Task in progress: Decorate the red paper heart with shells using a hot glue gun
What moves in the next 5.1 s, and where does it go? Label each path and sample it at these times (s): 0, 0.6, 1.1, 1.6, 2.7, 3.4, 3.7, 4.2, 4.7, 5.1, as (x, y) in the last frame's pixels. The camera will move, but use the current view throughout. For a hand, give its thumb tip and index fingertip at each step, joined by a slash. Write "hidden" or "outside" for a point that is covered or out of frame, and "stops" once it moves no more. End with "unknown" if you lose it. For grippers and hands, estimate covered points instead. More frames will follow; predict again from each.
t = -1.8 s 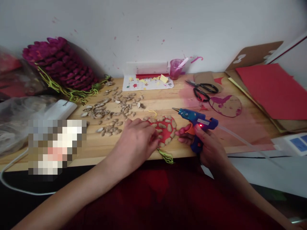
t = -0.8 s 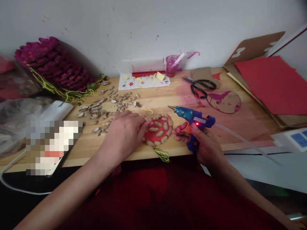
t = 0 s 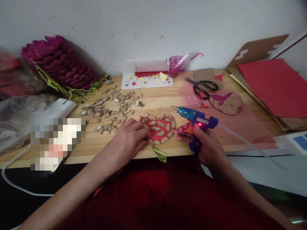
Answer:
blue hot glue gun: (197, 118) (198, 118) (198, 118) (198, 118) (202, 119) (188, 134) (187, 134) (185, 132) (185, 130) (185, 129)
small beige shell: hidden hidden hidden hidden (155, 124) (142, 125) (141, 126) (142, 126) stops
left hand: (148, 139)/(148, 140) (160, 133)/(160, 132) (158, 132)/(158, 132) (160, 134)/(162, 132) (156, 126)/(154, 125) (140, 126)/(141, 126) stops
right hand: (192, 124)/(187, 129) (193, 124)/(188, 129) (193, 123)/(187, 129) (193, 124)/(187, 128) (199, 127)/(189, 131) (181, 149)/(173, 153) (178, 149)/(173, 157) (177, 148)/(172, 159) (176, 144)/(173, 157) (177, 143)/(172, 155)

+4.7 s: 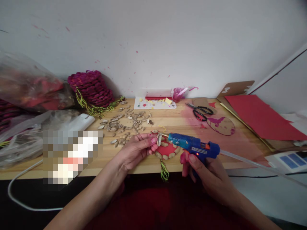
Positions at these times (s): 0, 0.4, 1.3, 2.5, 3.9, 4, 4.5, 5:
blue hot glue gun: (193, 144) (193, 144) (195, 150) (196, 150) (198, 137) stops
small beige shell: (159, 140) (159, 139) (158, 134) (161, 134) hidden hidden hidden hidden
left hand: (158, 139)/(158, 141) (157, 139)/(157, 141) (158, 135)/(156, 137) (160, 134)/(158, 137) (172, 150)/(169, 151) (172, 150)/(169, 152) (172, 150)/(169, 150) (168, 146)/(169, 146)
right hand: (188, 155)/(185, 169) (188, 155)/(184, 167) (191, 161)/(183, 169) (192, 162)/(187, 172) (193, 143)/(186, 144) stops

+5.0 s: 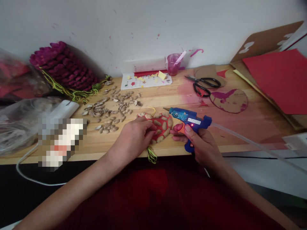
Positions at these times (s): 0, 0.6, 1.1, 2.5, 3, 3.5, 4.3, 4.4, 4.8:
left hand: (154, 130)/(157, 130) (157, 131)/(156, 131) (156, 131)/(154, 135) (156, 142)/(161, 135) (155, 142)/(159, 136) (155, 141)/(159, 135) (153, 142)/(161, 134) (144, 133)/(154, 123) (110, 110)/(111, 116)
right hand: (184, 126)/(176, 128) (182, 126)/(176, 126) (181, 125)/(175, 127) (181, 126)/(177, 128) (179, 125)/(176, 128) (180, 124)/(177, 127) (179, 122)/(177, 125) (181, 122)/(178, 126) (184, 117)/(181, 121)

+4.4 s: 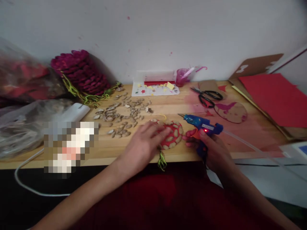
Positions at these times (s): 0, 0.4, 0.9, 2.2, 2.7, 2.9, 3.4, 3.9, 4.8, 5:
blue hot glue gun: (202, 125) (207, 121) (203, 118) (203, 118) (204, 119) (203, 118) (202, 118) (200, 118) (200, 118) (197, 118)
left hand: (160, 139)/(171, 129) (129, 116)/(127, 120) (119, 114)/(122, 115) (127, 114)/(130, 113) (122, 109)/(127, 109) (121, 107)/(121, 111) (131, 119)/(134, 119) (113, 118)/(118, 119) (118, 128)/(120, 130) (121, 130)/(122, 132)
right hand: (198, 129)/(192, 133) (201, 125)/(196, 129) (195, 125)/(192, 126) (195, 124)/(191, 128) (193, 125)/(192, 129) (193, 125)/(192, 128) (193, 124)/(191, 128) (190, 123)/(193, 131) (194, 122)/(194, 132) (190, 121)/(189, 129)

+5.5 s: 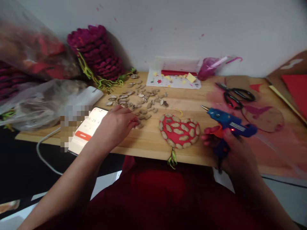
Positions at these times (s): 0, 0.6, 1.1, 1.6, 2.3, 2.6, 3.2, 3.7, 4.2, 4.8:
blue hot glue gun: (230, 123) (235, 123) (236, 123) (234, 123) (235, 123) (234, 123) (235, 124) (239, 129) (226, 146) (220, 147)
small beige shell: hidden hidden hidden hidden hidden hidden hidden (175, 123) (169, 128) (168, 130)
left hand: (137, 121)/(136, 123) (178, 134)/(176, 136) (174, 129)/(174, 129) (177, 134)/(176, 135) (177, 129)/(176, 129) (178, 133)/(177, 134) (181, 137)/(181, 137) (176, 125)/(172, 123) (170, 131)/(165, 131) (169, 132)/(166, 129)
right hand: (222, 129)/(214, 130) (227, 129)/(217, 131) (227, 129)/(216, 131) (226, 129)/(215, 131) (226, 129)/(217, 132) (227, 129)/(216, 132) (227, 129)/(217, 132) (231, 135)/(217, 137) (217, 162)/(202, 171) (211, 163)/(201, 177)

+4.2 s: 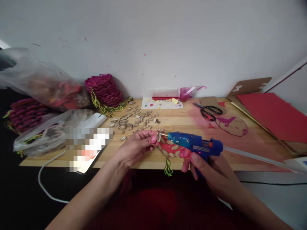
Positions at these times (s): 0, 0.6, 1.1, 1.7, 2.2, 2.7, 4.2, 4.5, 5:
blue hot glue gun: (195, 143) (193, 145) (194, 144) (194, 142) (193, 142) (194, 148) (195, 149) (193, 147) (200, 133)
left hand: (159, 138)/(157, 139) (158, 139)/(157, 139) (159, 139)/(157, 139) (158, 138)/(156, 138) (160, 138)/(158, 138) (157, 135)/(154, 137) (160, 135)/(157, 138) (160, 134)/(158, 136) (165, 144)/(170, 144)
right hand: (191, 154)/(185, 166) (188, 156)/(187, 172) (189, 156)/(187, 169) (188, 154)/(188, 170) (188, 151)/(187, 167) (189, 159)/(187, 174) (189, 158)/(189, 173) (190, 154)/(189, 168) (195, 138)/(188, 139)

